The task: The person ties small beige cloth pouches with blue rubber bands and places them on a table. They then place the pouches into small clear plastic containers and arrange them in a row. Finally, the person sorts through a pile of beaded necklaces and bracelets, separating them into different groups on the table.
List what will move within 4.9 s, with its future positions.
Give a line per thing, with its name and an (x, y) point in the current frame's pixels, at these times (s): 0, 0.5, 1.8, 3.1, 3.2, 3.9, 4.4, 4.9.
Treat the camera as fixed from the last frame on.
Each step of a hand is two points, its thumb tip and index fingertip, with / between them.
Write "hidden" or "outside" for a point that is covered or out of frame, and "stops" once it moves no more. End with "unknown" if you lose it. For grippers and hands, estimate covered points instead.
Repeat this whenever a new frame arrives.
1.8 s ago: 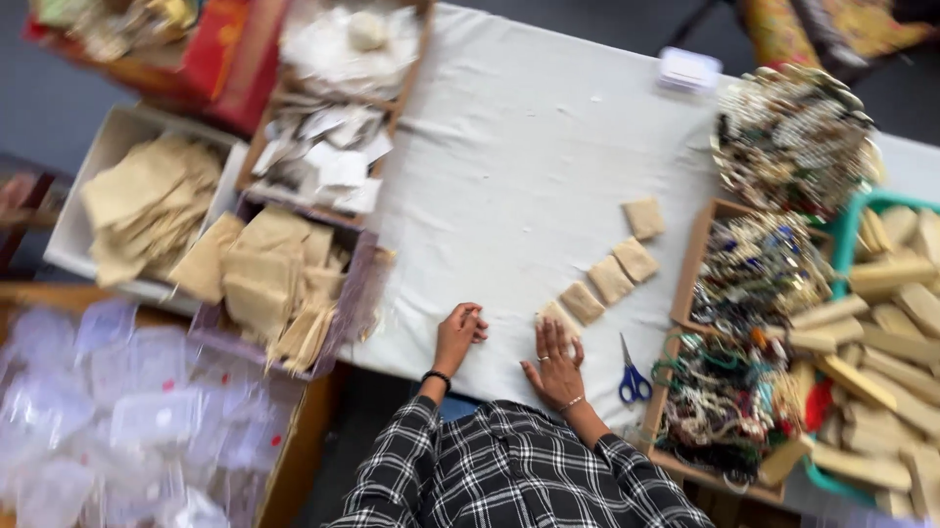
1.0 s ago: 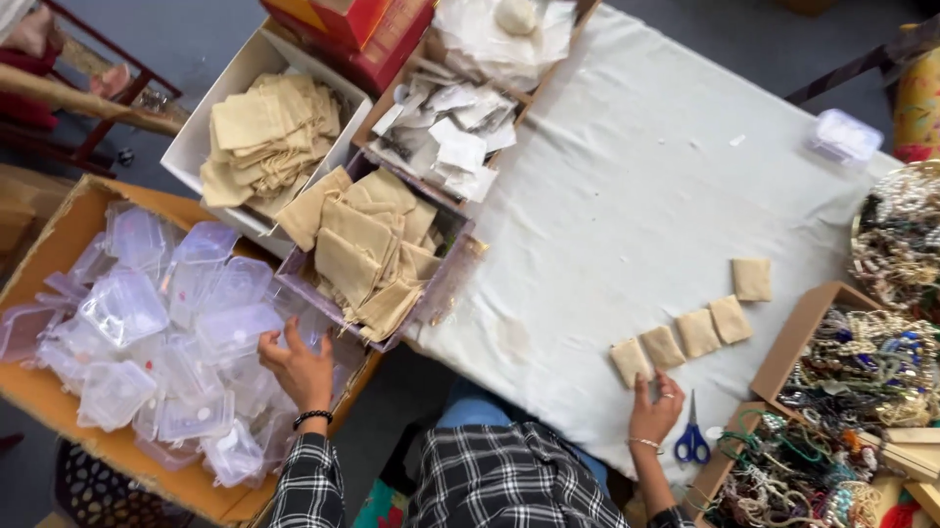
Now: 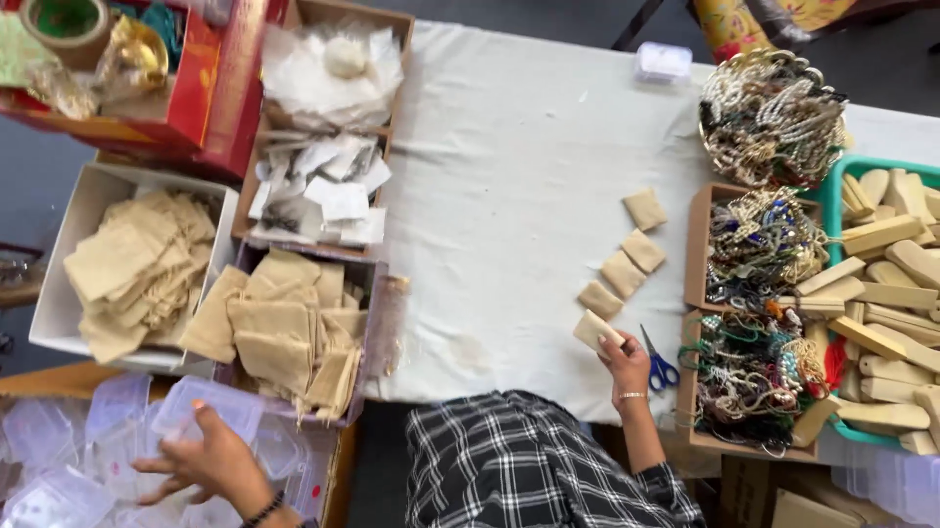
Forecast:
small beige cloth pouch: (595, 331) (570, 337) (529, 370) (512, 336) (511, 332) hidden hidden hidden
small clear plastic container with red sticker: (207, 414) (520, 326) (507, 321) (515, 335) (514, 327) (511, 311) (511, 307) (594, 134)
left hand: (211, 406)/(183, 438) (506, 313)/(504, 283) (514, 319)/(500, 293) (503, 311)/(500, 293) (505, 310)/(502, 292) (502, 344)/(504, 299) (498, 339)/(502, 300) (507, 337)/(500, 309)
right hand: (604, 341)/(610, 334) (582, 336)/(578, 327) (541, 352)/(536, 346) (520, 324)/(518, 305) (527, 311)/(526, 294) (531, 325)/(525, 305) (534, 322)/(529, 306) (608, 160)/(612, 145)

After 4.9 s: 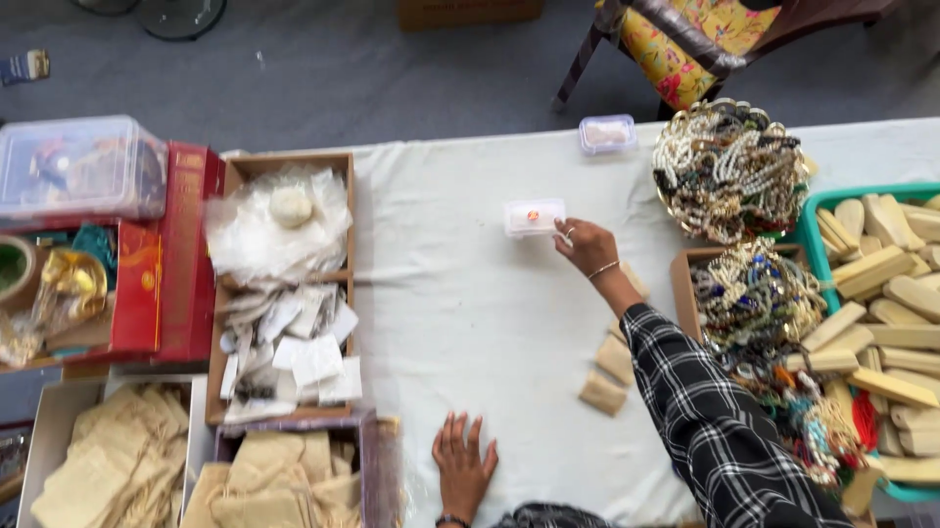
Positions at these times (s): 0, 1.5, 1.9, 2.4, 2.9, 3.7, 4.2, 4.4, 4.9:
small beige cloth pouch: (602, 393) (602, 393) (602, 393) (602, 393) (582, 396) (594, 407) (538, 419) (516, 433) (521, 455)
small clear plastic container with red sticker: (533, 219) (554, 160) (546, 154) stops
small clear plastic container: hidden hidden hidden hidden hidden outside (512, 455) (519, 456) (523, 449)
left hand: (492, 441)/(477, 416) (497, 459)/(483, 435) (498, 458)/(484, 435) (472, 446)/(478, 431) outside outside (508, 483)/(524, 466) (518, 487)/(527, 474) (510, 467)/(503, 444)
right hand: (555, 237)/(554, 222) (546, 196)/(551, 158) (552, 205)/(563, 163) (623, 361)/(626, 349) (584, 387)/(599, 373) (591, 401)/(606, 380) (546, 410)/(548, 392) (514, 428)/(525, 412) (554, 420)/(549, 406)

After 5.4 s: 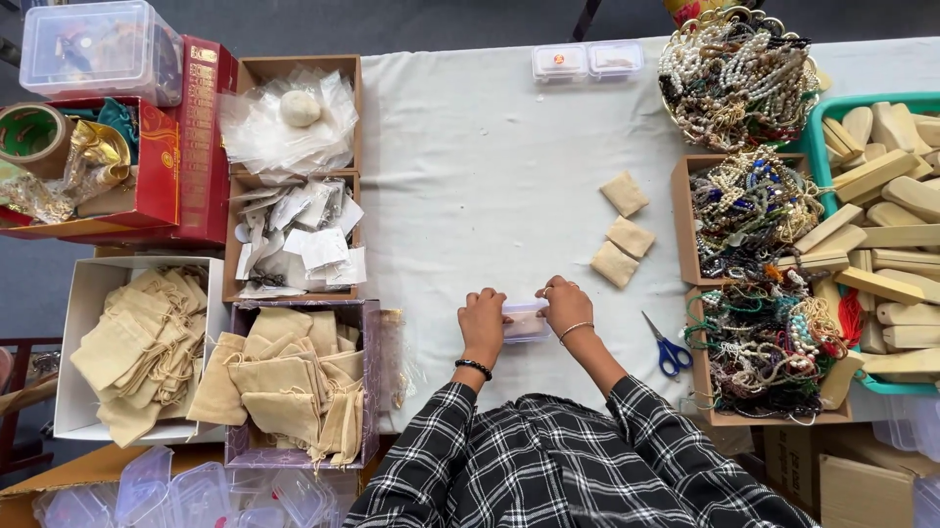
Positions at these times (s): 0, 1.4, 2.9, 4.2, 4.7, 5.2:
small beige cloth pouch: (614, 264) (614, 264) (614, 264) (582, 270) (582, 282) (575, 297)
small clear plastic container: (523, 320) (464, 213) (490, 62) stops
small clear plastic container: hidden hidden hidden (257, 499) (231, 486) (515, 291)
left hand: (506, 318)/(503, 298) (473, 244)/(457, 209) (525, 161)/(515, 131) (299, 475)/(241, 527) (247, 518)/(220, 518) (497, 301)/(484, 274)
right hand: (540, 314)/(538, 296) (544, 309)/(546, 224) (541, 313)/(539, 229) (577, 269)/(591, 245) (575, 284)/(590, 266) (561, 290)/(573, 292)

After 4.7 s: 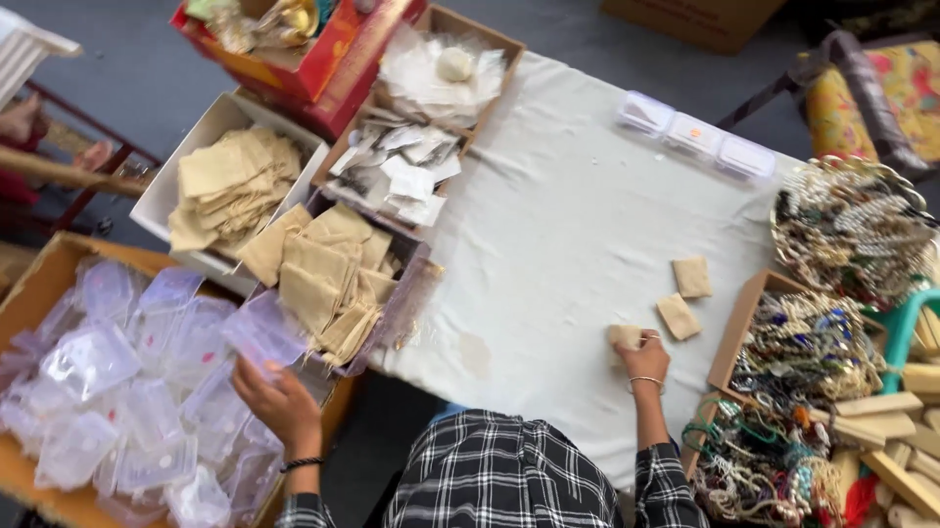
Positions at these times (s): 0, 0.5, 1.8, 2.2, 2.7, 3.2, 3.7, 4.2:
small clear plastic container: (264, 333) (575, 313) (596, 335) (591, 336) (596, 328) (575, 139) (599, 83) (610, 85)
left hand: (264, 364)/(242, 353) (548, 312)/(548, 285) (559, 346)/(582, 328) (558, 347)/(576, 331) (557, 330)/(581, 322) (545, 161)/(557, 150) (567, 106)/(579, 96) (573, 116)/(590, 100)
right hand: (616, 341)/(638, 333) (605, 337)/(614, 345) (615, 362)/(599, 333) (583, 368)/(595, 346) (586, 361)/(600, 335) (587, 364)/(600, 339) (576, 378)/(589, 355) (573, 373)/(587, 350)

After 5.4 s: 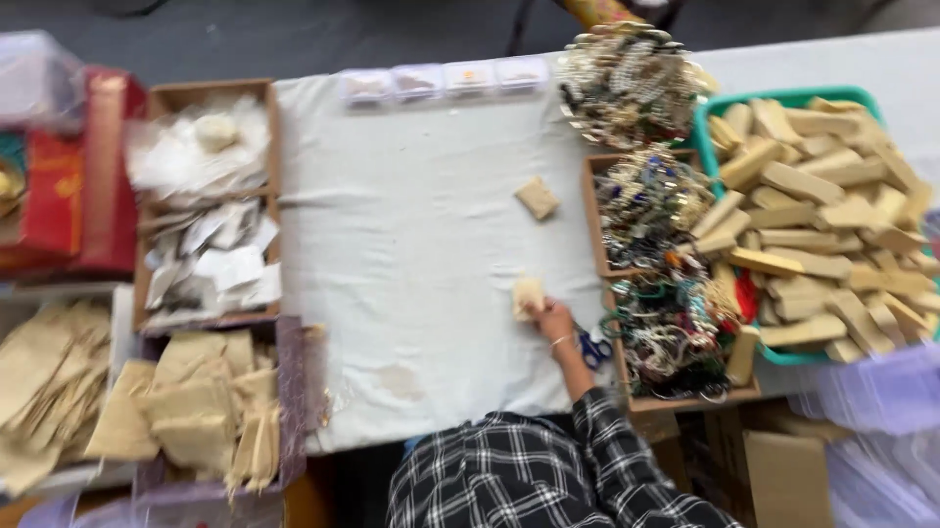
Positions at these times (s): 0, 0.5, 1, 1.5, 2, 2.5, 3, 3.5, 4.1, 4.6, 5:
small beige cloth pouch: (527, 298) (520, 306) (517, 313) (518, 313) (426, 329) (425, 332) hidden hidden hidden hidden hidden
small clear plastic container with red sticker: hidden hidden hidden (419, 344) (450, 324) (437, 331) (437, 329) (435, 328) (340, 242) (340, 204) (337, 189)
right hand: (526, 298)/(529, 304) (513, 314)/(516, 308) (514, 319)/(518, 313) (516, 316)/(519, 315) (436, 330)/(449, 320) (440, 328)/(444, 318) (425, 365)/(435, 342) (427, 360)/(433, 334) (461, 358)/(457, 325) (462, 357)/(458, 325) (457, 367)/(458, 339)

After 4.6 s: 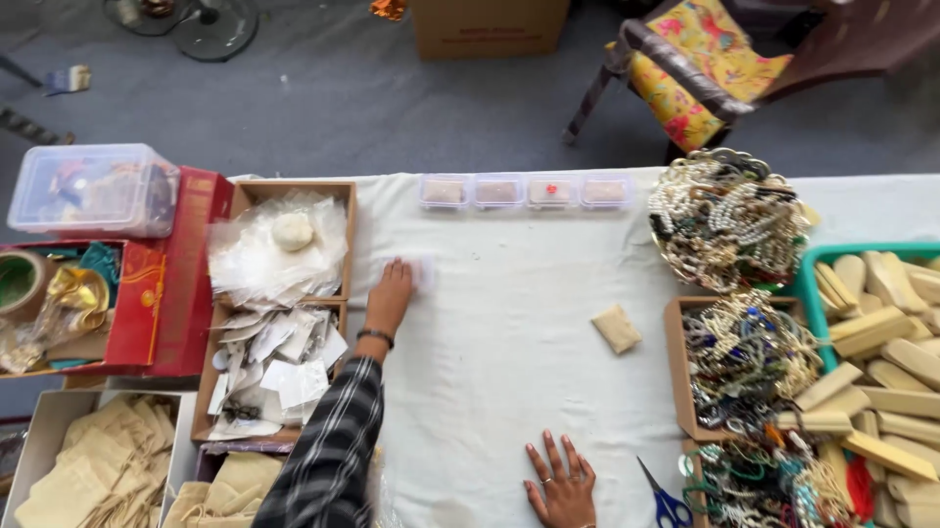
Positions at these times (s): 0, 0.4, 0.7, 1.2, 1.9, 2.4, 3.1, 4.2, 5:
small beige cloth pouch: (615, 329) (615, 329) (615, 329) (615, 329) (615, 329) (615, 329) (549, 428) (573, 449) (577, 451)
small clear plastic container with red sticker: (413, 274) (415, 263) (389, 184) (370, 193) (383, 192) (376, 189) stops
left hand: (399, 280)/(401, 260) (424, 280)/(408, 234) (382, 204)/(389, 169) (372, 189)/(375, 172) (385, 208)/(385, 174) (449, 520)/(455, 486) outside outside outside
right hand: (527, 481)/(528, 445) (517, 485)/(522, 454) (518, 487)/(523, 454) (518, 482)/(520, 456) (515, 490)/(519, 456) (572, 380)/(588, 357) (556, 409)/(561, 402) (574, 430)/(577, 423) (570, 435)/(572, 421)

